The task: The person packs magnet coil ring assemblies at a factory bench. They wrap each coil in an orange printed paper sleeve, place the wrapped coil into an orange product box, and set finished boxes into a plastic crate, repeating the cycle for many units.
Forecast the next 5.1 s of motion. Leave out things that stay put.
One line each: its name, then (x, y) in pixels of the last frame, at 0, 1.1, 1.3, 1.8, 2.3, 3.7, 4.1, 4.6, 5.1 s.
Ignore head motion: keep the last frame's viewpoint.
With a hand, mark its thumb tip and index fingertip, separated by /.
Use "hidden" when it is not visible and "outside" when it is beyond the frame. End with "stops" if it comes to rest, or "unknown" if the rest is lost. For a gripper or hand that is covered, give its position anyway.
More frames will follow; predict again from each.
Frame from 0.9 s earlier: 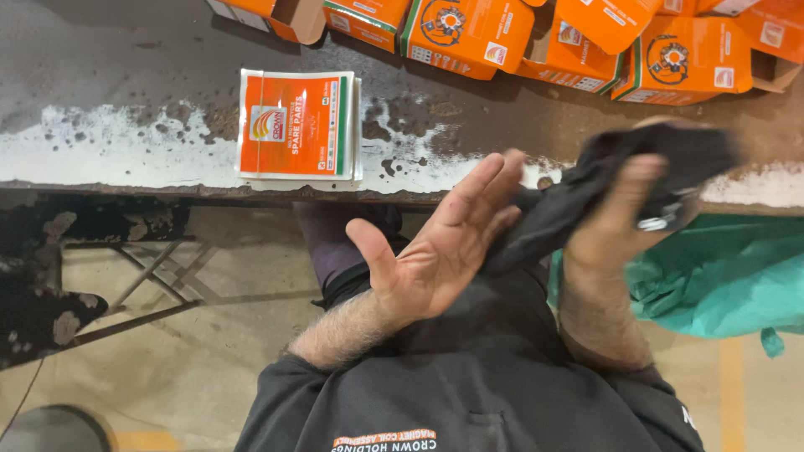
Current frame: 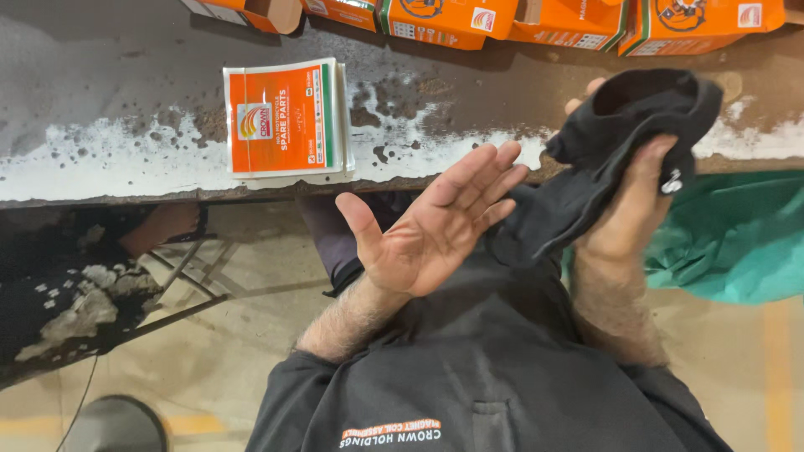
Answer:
black cloth with white lettering: (616, 148) (489, 238) (427, 235) (421, 224) (417, 234) (447, 230) (464, 174) (418, 150) (470, 174)
left hand: (335, 200)/(484, 151) (292, 171)/(415, 86) (328, 175)/(449, 94) (320, 157)/(421, 93) (427, 163)/(500, 133) (383, 157)/(474, 110) (439, 180)/(471, 147) (424, 135)/(416, 110) (478, 187)/(511, 179)
right hand: (673, 146)/(635, 90) (472, 232)/(490, 210) (420, 227)/(420, 214) (431, 235)/(419, 213) (403, 221)/(420, 208) (436, 226)/(445, 213) (472, 193)/(476, 149) (431, 257)/(445, 154) (506, 230)/(425, 150)

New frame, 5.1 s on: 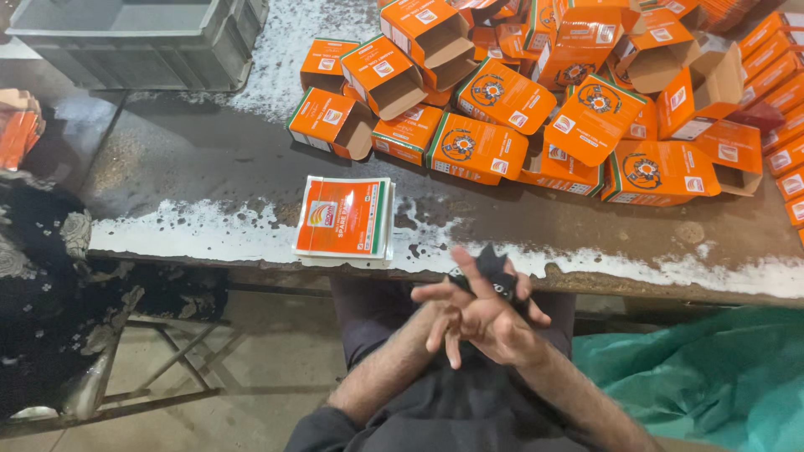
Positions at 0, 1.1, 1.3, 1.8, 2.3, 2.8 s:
black cloth with white lettering: (487, 279) (528, 281) (522, 273) (508, 281) (596, 394) (625, 319)
left hand: (494, 290)/(521, 286) (530, 325)/(528, 282) (515, 301)/(514, 275) (497, 293)/(492, 284) (474, 266)/(463, 233) (484, 268)/(467, 233)
right hand: (518, 317)/(455, 251) (528, 268)/(539, 243) (543, 273)/(541, 244) (490, 323)/(523, 247) (569, 391)/(581, 384) (602, 316)/(652, 299)

